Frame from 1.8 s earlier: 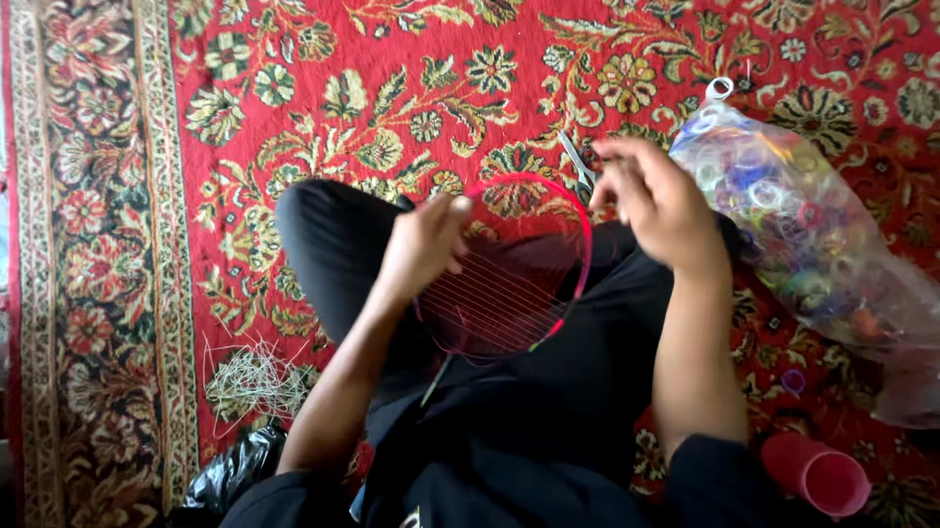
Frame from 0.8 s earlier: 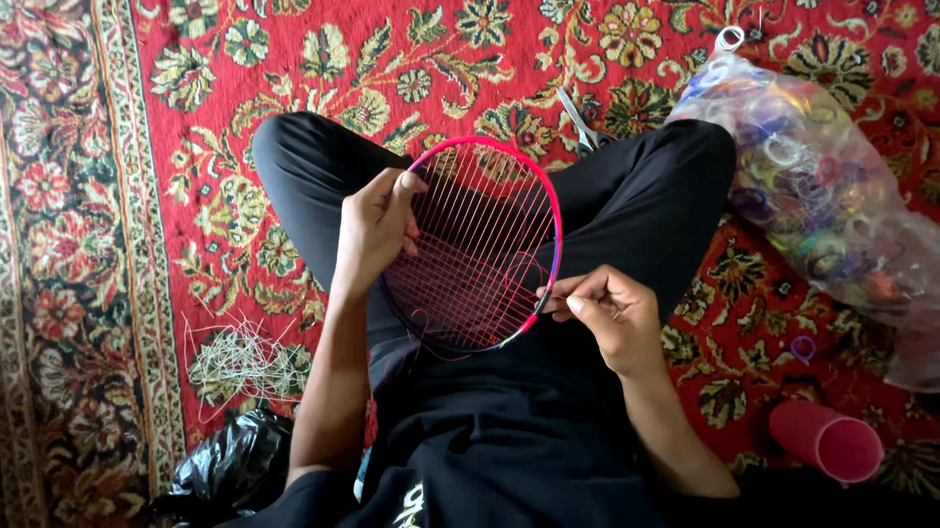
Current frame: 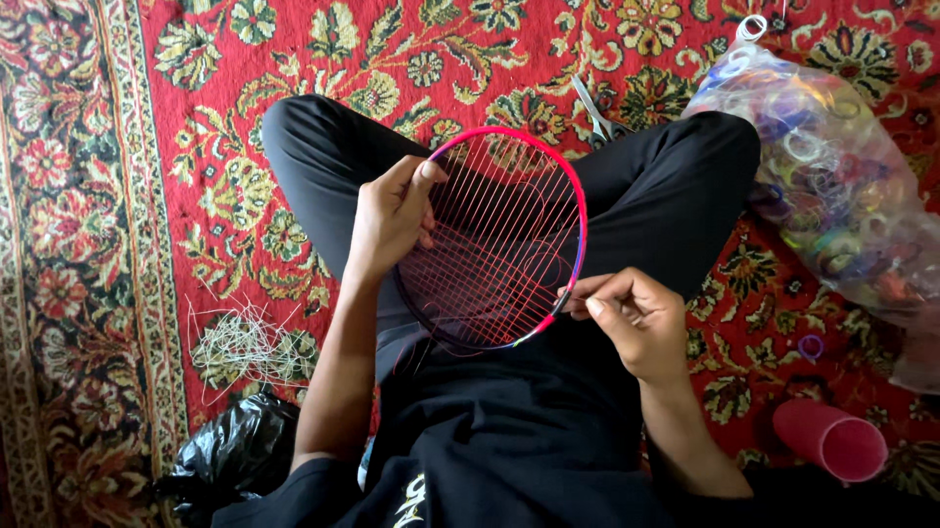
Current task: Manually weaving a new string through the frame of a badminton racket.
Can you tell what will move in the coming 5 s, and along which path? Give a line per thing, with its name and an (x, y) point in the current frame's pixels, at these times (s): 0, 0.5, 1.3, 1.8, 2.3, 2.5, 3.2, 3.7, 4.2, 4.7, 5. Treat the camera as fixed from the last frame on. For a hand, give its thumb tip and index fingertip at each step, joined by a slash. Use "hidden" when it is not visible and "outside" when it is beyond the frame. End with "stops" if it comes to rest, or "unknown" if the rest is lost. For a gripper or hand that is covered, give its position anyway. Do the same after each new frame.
pink and purple badminton racket: (489, 241) (489, 242) (488, 244) (491, 248) (495, 262) (498, 271) (499, 277) (498, 276) (500, 280) (512, 283) (510, 282)
red racket string: (543, 276) (550, 273) (547, 268) (533, 265) (542, 266) (543, 261) (566, 251) (568, 245) (564, 251) (564, 253) (565, 258)
left hand: (431, 168)/(447, 180) (428, 169)/(444, 182) (424, 173)/(442, 183) (428, 191)/(437, 186) (433, 206)/(443, 195) (440, 213)/(443, 206) (444, 239)/(456, 225) (442, 238)/(451, 224) (481, 267)/(461, 229) (488, 271)/(470, 237) (499, 279)/(475, 233)
right hand: (589, 300)/(589, 305) (591, 303)/(590, 306) (577, 302)/(579, 303) (561, 288)/(571, 258) (555, 296)/(552, 242) (560, 317)/(553, 260) (567, 275)/(578, 204) (573, 254)/(586, 197) (569, 249)/(575, 177) (564, 239)/(571, 177) (562, 232)/(572, 162)

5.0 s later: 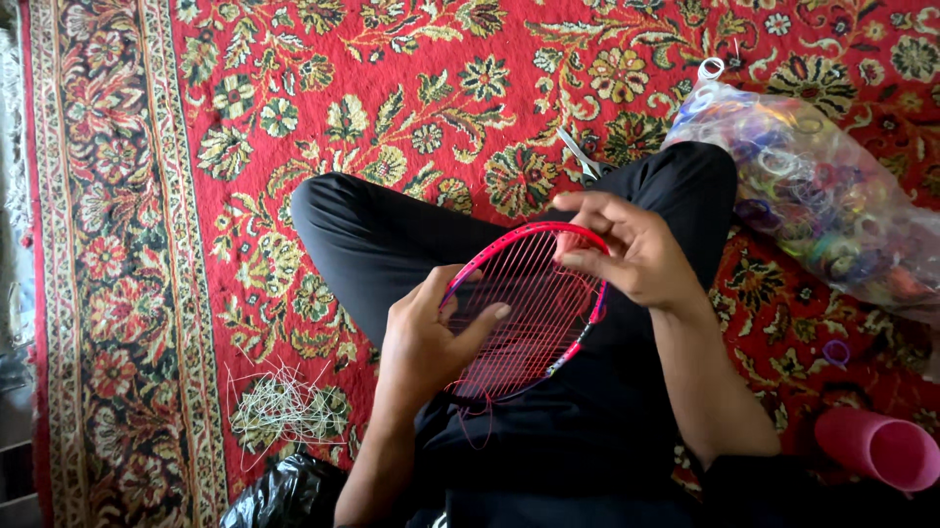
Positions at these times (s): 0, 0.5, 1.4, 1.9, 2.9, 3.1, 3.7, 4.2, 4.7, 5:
pink and purple badminton racket: (519, 312) (519, 313) (515, 316) (513, 317) (506, 311) (506, 312) (467, 328) (422, 269) (475, 272) (478, 274)
red racket string: (566, 286) (561, 290) (558, 294) (505, 277) (456, 315) (454, 316) (529, 296) (585, 282) (574, 337) (575, 337)
left hand: (508, 310)/(482, 272) (512, 309)/(486, 274) (509, 306)/(485, 276) (466, 259)/(485, 258) (412, 284)/(444, 310) (411, 284)/(444, 310) (425, 253)/(465, 230) (344, 191)/(343, 211) (413, 181)/(406, 198) (417, 180)/(408, 200)
right hand: (559, 263)/(559, 202) (553, 256)/(550, 197) (516, 259)/(494, 227) (474, 267)/(465, 239) (450, 318)/(461, 319) (449, 317)/(461, 319) (478, 432)/(469, 429) (712, 245)/(714, 240) (582, 310)/(584, 316) (584, 312)/(588, 315)

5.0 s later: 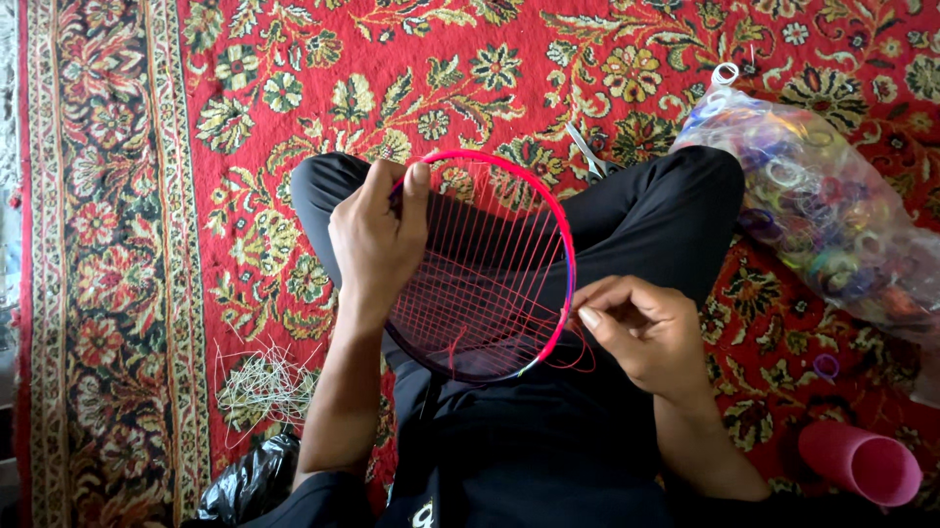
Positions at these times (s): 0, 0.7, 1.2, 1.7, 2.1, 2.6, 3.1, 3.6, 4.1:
pink and purple badminton racket: (476, 267) (482, 268) (488, 276) (491, 276) (499, 275) (511, 287) (517, 303) stops
red racket string: (570, 337) (576, 334) (584, 350) (585, 347) (581, 329) (589, 324) (590, 317) (587, 312) (466, 333)
left hand: (420, 167)/(410, 186) (432, 173)/(421, 189) (435, 179)/(424, 193) (443, 184)/(427, 195) (448, 209)/(437, 184) (466, 220)/(476, 208) (489, 250)/(494, 236) (493, 247)/(499, 232) (494, 245)/(498, 230)
right hand: (581, 312)/(584, 317) (586, 311)/(586, 314) (586, 330)/(592, 289) (589, 332)/(593, 279) (571, 307)/(578, 266) (572, 300)/(575, 242) (585, 276)/(595, 216) (578, 255)/(585, 204) (565, 246)/(569, 189)

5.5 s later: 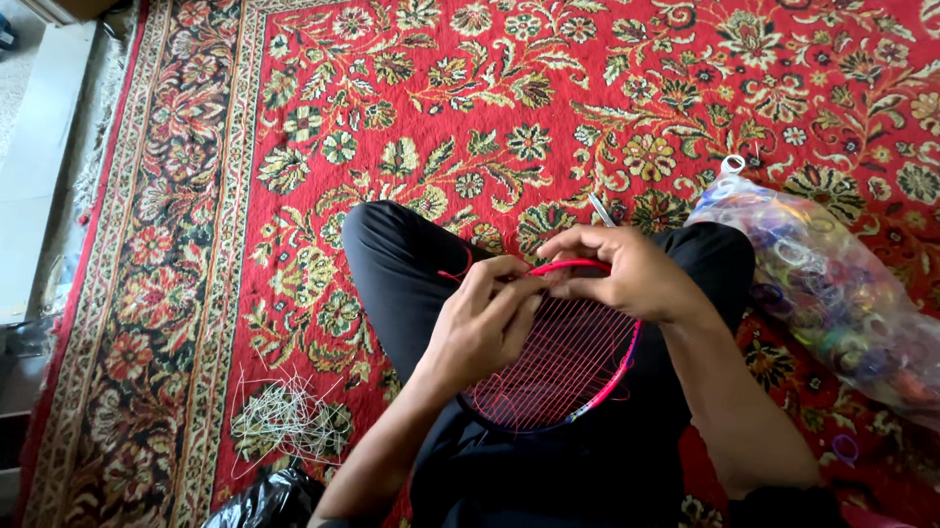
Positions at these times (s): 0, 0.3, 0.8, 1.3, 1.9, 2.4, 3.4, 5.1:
pink and purple badminton racket: (549, 346) (554, 342) (555, 345) (558, 349) (556, 350) (562, 349) (560, 348) (384, 297)
red racket string: (463, 273) (453, 283) (465, 279) (470, 280) (482, 285) (473, 284) (470, 302) (459, 272)
left hand: (536, 294)/(542, 279) (540, 288)/(539, 284) (538, 296)/(544, 286) (522, 314)/(533, 296) (505, 294)/(519, 295) (477, 314)/(493, 314) (487, 309)/(507, 328) (337, 224)/(322, 242)
right hand: (554, 292)/(541, 253) (550, 289)/(536, 250) (555, 297)/(534, 254) (544, 298)/(527, 265) (558, 293)/(537, 255) (525, 365)/(525, 367) (518, 336)/(533, 345) (783, 286)/(787, 292)

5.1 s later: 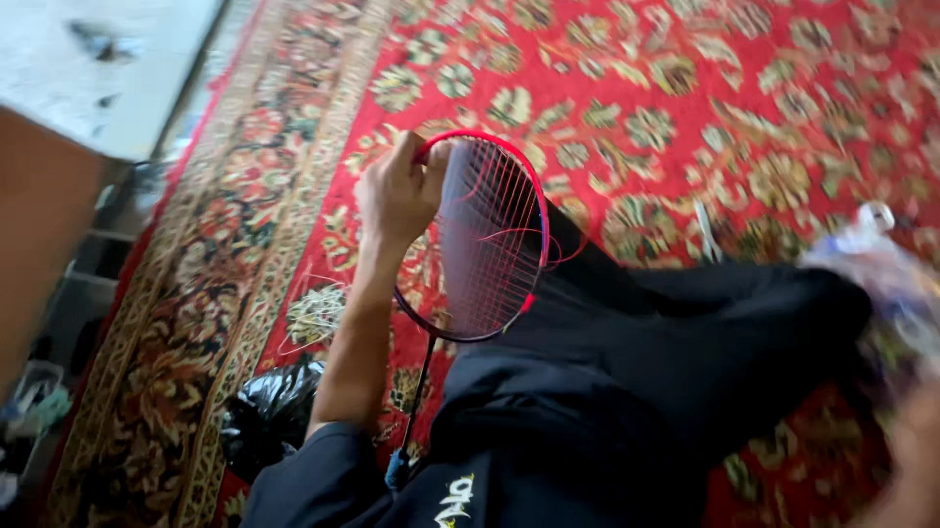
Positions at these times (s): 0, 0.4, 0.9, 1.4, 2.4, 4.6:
pink and purple badminton racket: (470, 236) (555, 280) (519, 261) (576, 282) (558, 276) (560, 287)
red racket string: (536, 238) (631, 303) (695, 328) (663, 340) (670, 320) (678, 327)
left hand: (448, 150)/(428, 164) (556, 193)/(529, 193) (510, 179)/(486, 179) (583, 201)/(548, 201) (568, 205)/(528, 190) (576, 230)/(548, 214)
right hand: (899, 358)/(901, 366) (656, 338)/(660, 319) (865, 374)/(914, 397) (700, 353)/(700, 315) (716, 340)/(713, 346) outside

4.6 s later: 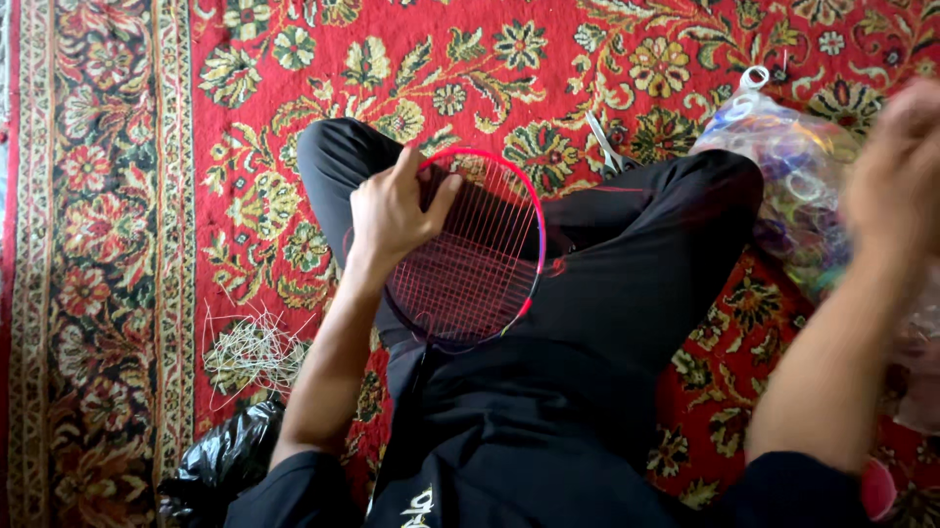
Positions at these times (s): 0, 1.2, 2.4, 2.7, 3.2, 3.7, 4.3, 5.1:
pink and purple badminton racket: (463, 249) (482, 260) (492, 262) stops
red racket string: (602, 242) (604, 308) (611, 287) (613, 293) (611, 284) (613, 281) (610, 284) (609, 289)
left hand: (459, 184)/(426, 175) (570, 287)/(570, 269) (637, 332)/(648, 296) (625, 312)/(630, 302) (622, 311)/(629, 306) (618, 310)/(625, 306) (612, 308)/(616, 303) (619, 316)/(618, 317)
right hand: (846, 227)/(854, 225) (665, 296)/(660, 299) (647, 310)/(648, 306) (642, 318)/(644, 318) (649, 310)/(643, 312) (634, 315)/(632, 318) (620, 318)/(619, 310) (684, 309)/(669, 315)

